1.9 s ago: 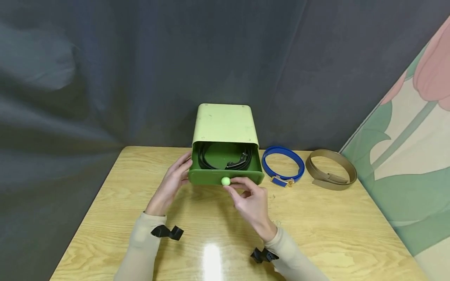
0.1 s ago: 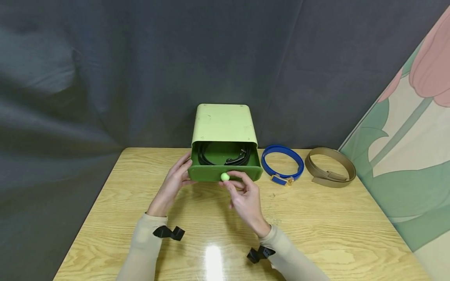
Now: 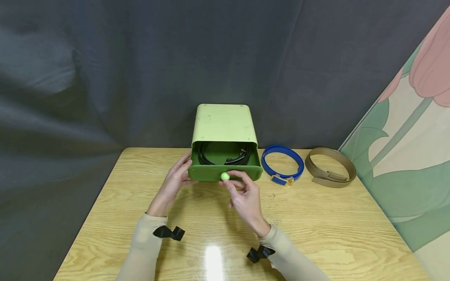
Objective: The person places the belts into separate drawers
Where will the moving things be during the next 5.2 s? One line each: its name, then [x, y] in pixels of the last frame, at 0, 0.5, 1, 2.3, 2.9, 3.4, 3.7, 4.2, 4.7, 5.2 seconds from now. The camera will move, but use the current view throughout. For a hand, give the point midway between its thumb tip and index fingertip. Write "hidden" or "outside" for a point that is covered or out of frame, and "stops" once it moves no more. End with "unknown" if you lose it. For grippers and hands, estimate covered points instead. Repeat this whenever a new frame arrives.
green drawer with round knob: [225, 168] [225, 167] [225, 166] [225, 163] [224, 162] [225, 161] [225, 160] stops
right hand: [230, 178] [230, 175] [230, 175] [230, 170] [229, 170] [229, 169] [229, 168] [229, 166] stops

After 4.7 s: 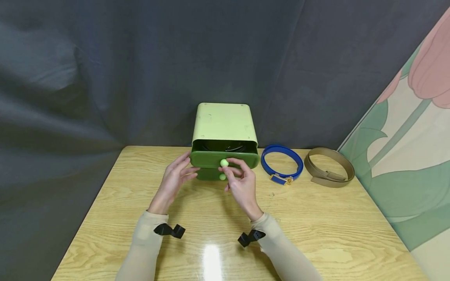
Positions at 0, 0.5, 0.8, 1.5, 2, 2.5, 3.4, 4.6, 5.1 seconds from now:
green drawer with round knob: [224, 156] [224, 155] [224, 155] [225, 152] [225, 151] [225, 149] stops
right hand: [229, 163] [229, 161] [229, 160] [229, 158] [229, 155] [229, 152] [230, 149] [227, 168] [225, 166]

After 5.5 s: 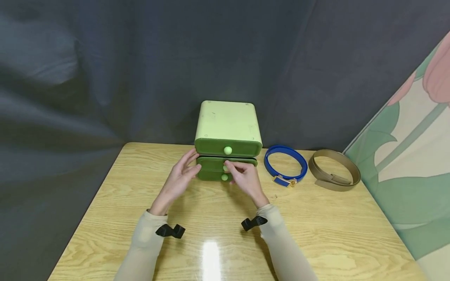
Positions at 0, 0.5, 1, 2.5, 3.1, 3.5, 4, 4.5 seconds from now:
green drawer with round knob: [226, 165] [226, 166] [227, 166] [227, 172] [227, 174] [227, 175] stops
right hand: [229, 163] [228, 167] [228, 171] [229, 184] [230, 189] [228, 193] [228, 197] [229, 203]

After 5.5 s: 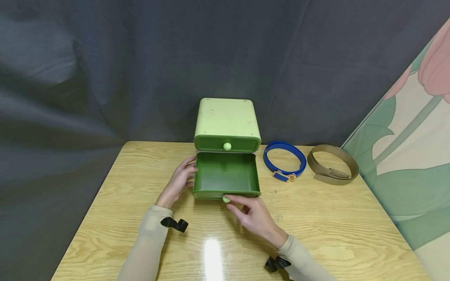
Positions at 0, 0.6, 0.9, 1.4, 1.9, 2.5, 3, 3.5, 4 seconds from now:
right hand: [230, 203] [252, 196] [258, 191] [270, 182] [277, 178] [285, 175] [287, 174] stops

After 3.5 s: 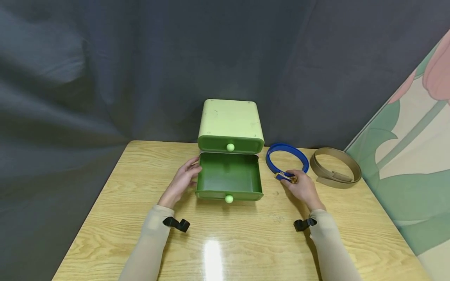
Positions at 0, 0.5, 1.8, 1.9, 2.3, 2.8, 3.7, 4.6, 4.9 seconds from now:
blue belt with gold buckle: [287, 162] [289, 162] [292, 168] [291, 168] [294, 167] [296, 167] [293, 168] [290, 169] [289, 172]
right hand: [289, 176] [291, 178] [296, 183] [296, 183] [299, 183] [303, 185] [303, 188] [302, 192] [301, 195]

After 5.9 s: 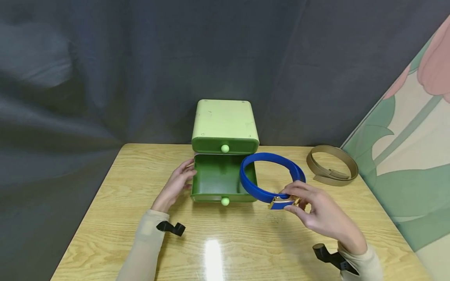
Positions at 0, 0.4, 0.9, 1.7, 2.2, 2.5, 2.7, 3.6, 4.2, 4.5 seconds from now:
blue belt with gold buckle: [273, 179] [265, 182] [256, 187] [241, 184] [235, 182] [233, 181] [233, 180] [230, 180] [228, 177] [228, 176]
right hand: [288, 202] [280, 206] [271, 210] [257, 205] [250, 201] [248, 199] [247, 199] [243, 196] [241, 191] [240, 190]

